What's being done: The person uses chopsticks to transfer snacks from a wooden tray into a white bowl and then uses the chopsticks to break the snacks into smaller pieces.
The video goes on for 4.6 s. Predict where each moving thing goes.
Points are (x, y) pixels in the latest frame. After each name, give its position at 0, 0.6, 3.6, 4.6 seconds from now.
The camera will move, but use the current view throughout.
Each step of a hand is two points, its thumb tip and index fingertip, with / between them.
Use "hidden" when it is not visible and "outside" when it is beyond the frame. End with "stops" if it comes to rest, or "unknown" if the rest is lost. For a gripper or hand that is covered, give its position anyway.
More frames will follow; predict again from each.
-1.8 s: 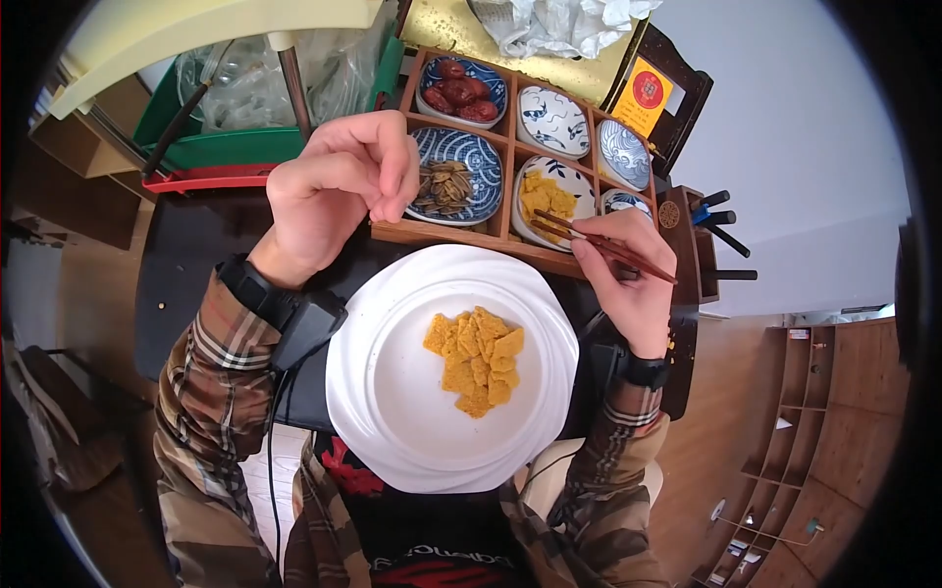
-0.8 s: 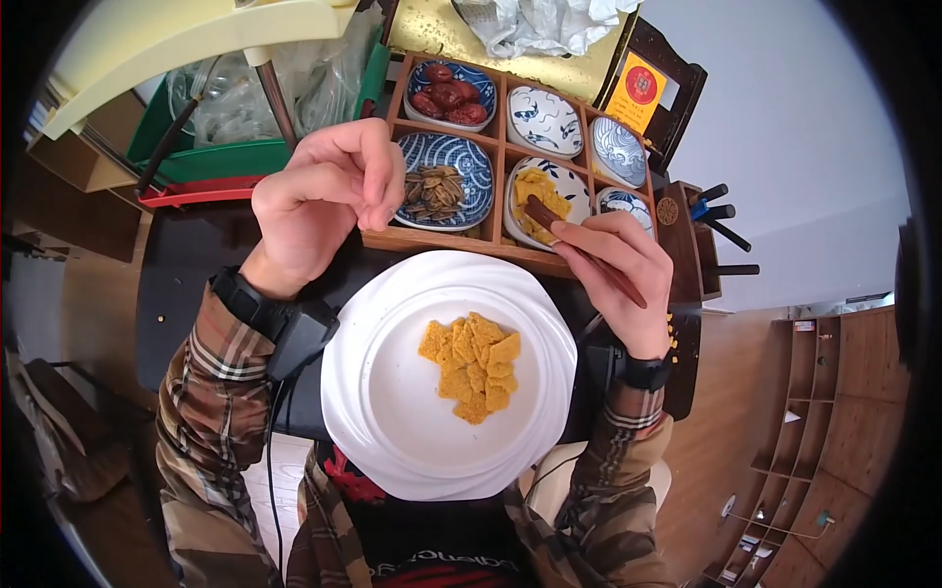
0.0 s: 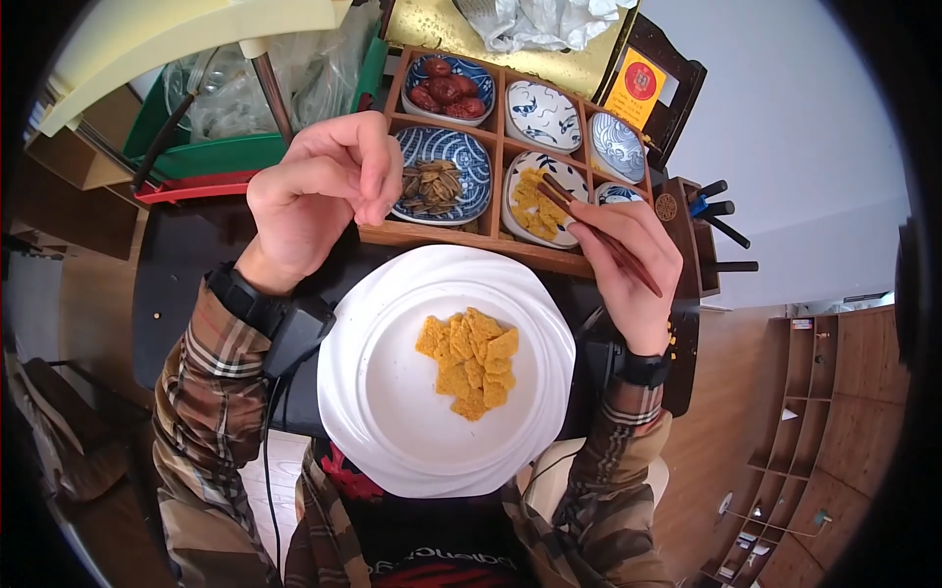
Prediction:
reddish-brown wooden tongs (chopsticks): (599, 234) (612, 227) (620, 211) (614, 213)
right hand: (576, 233)/(583, 208) (589, 220)/(597, 202) (607, 206)/(609, 189) (606, 205)/(600, 194)

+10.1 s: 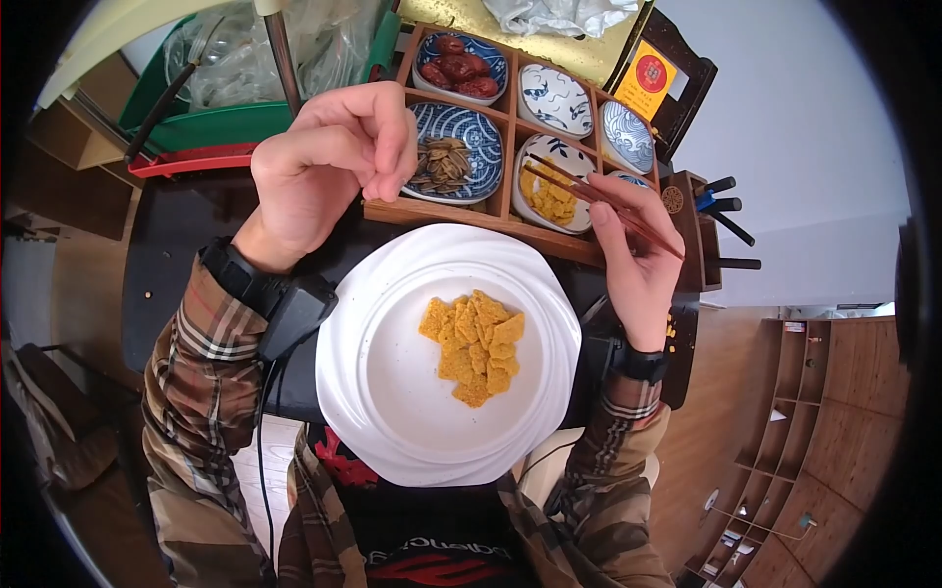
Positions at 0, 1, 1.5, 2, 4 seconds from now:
reddish-brown wooden tongs (chopsticks): (605, 203) (630, 194) (636, 202) (618, 202) (632, 228)
right hand: (594, 206)/(597, 179) (619, 200)/(634, 175) (630, 203)/(636, 183) (608, 214)/(618, 187) (608, 219)/(622, 209)

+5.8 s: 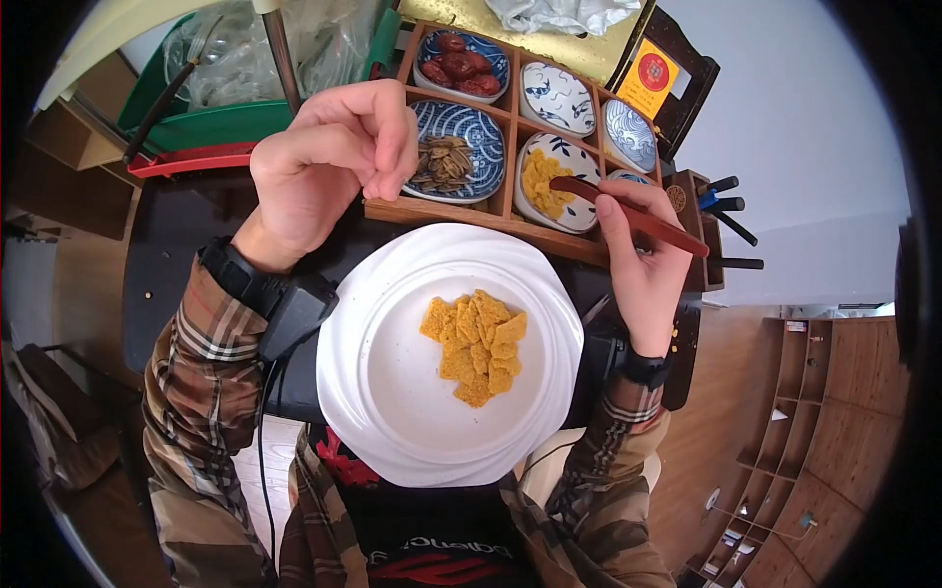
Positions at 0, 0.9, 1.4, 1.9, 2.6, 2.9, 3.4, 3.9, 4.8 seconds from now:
reddish-brown wooden tongs (chopsticks): (629, 215) (621, 211) (630, 210) (662, 211) (596, 275) (612, 263) (630, 208) (617, 201) (605, 235)
right hand: (599, 203)/(608, 188) (605, 201)/(603, 190) (615, 197)/(607, 190) (664, 193)/(647, 182) (583, 271)/(568, 273) (604, 252)/(587, 256) (615, 199)/(613, 191) (608, 195)/(603, 182) (585, 230)/(591, 216)

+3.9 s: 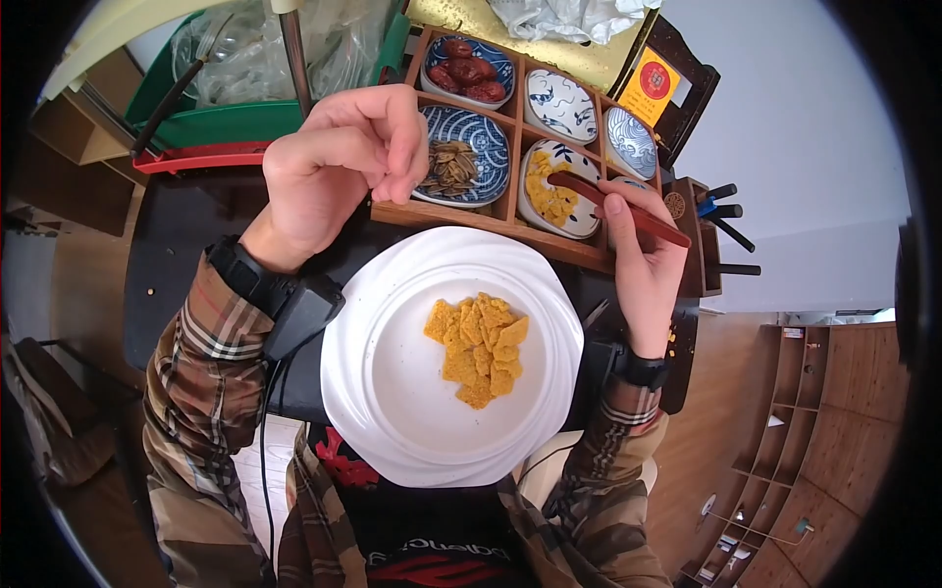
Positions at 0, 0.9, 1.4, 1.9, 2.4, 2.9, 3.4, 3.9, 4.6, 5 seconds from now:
reddish-brown wooden tongs (chopsticks): (618, 207) (607, 240) (610, 229) (613, 219) (608, 234) (596, 230) (597, 224) (617, 223) (621, 214) (622, 211)
right hand: (609, 201)/(605, 189) (587, 235)/(593, 221) (594, 224)/(598, 212) (599, 221)/(601, 208) (593, 230)/(596, 217) (585, 233)/(585, 216) (587, 227)/(588, 211) (607, 216)/(611, 206) (623, 201)/(614, 204) (619, 200)/(611, 195)

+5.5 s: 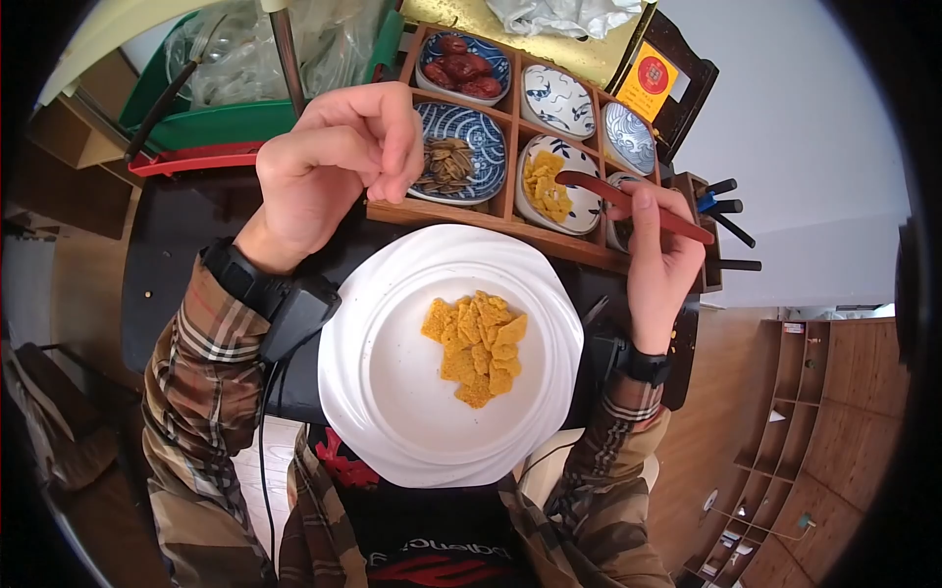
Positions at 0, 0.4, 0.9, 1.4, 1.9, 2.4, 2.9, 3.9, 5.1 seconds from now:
reddish-brown wooden tongs (chopsticks): (634, 206) (611, 234) (587, 238) (590, 236) (592, 241) (607, 232) (641, 213) (593, 298) (583, 285)
right hand: (634, 195)/(624, 188) (597, 226)/(612, 216) (564, 239)/(586, 229) (574, 232)/(595, 229) (569, 234)/(586, 232) (587, 222)/(600, 220) (640, 201)/(647, 189) (598, 286)/(595, 272) (613, 259)/(604, 258)

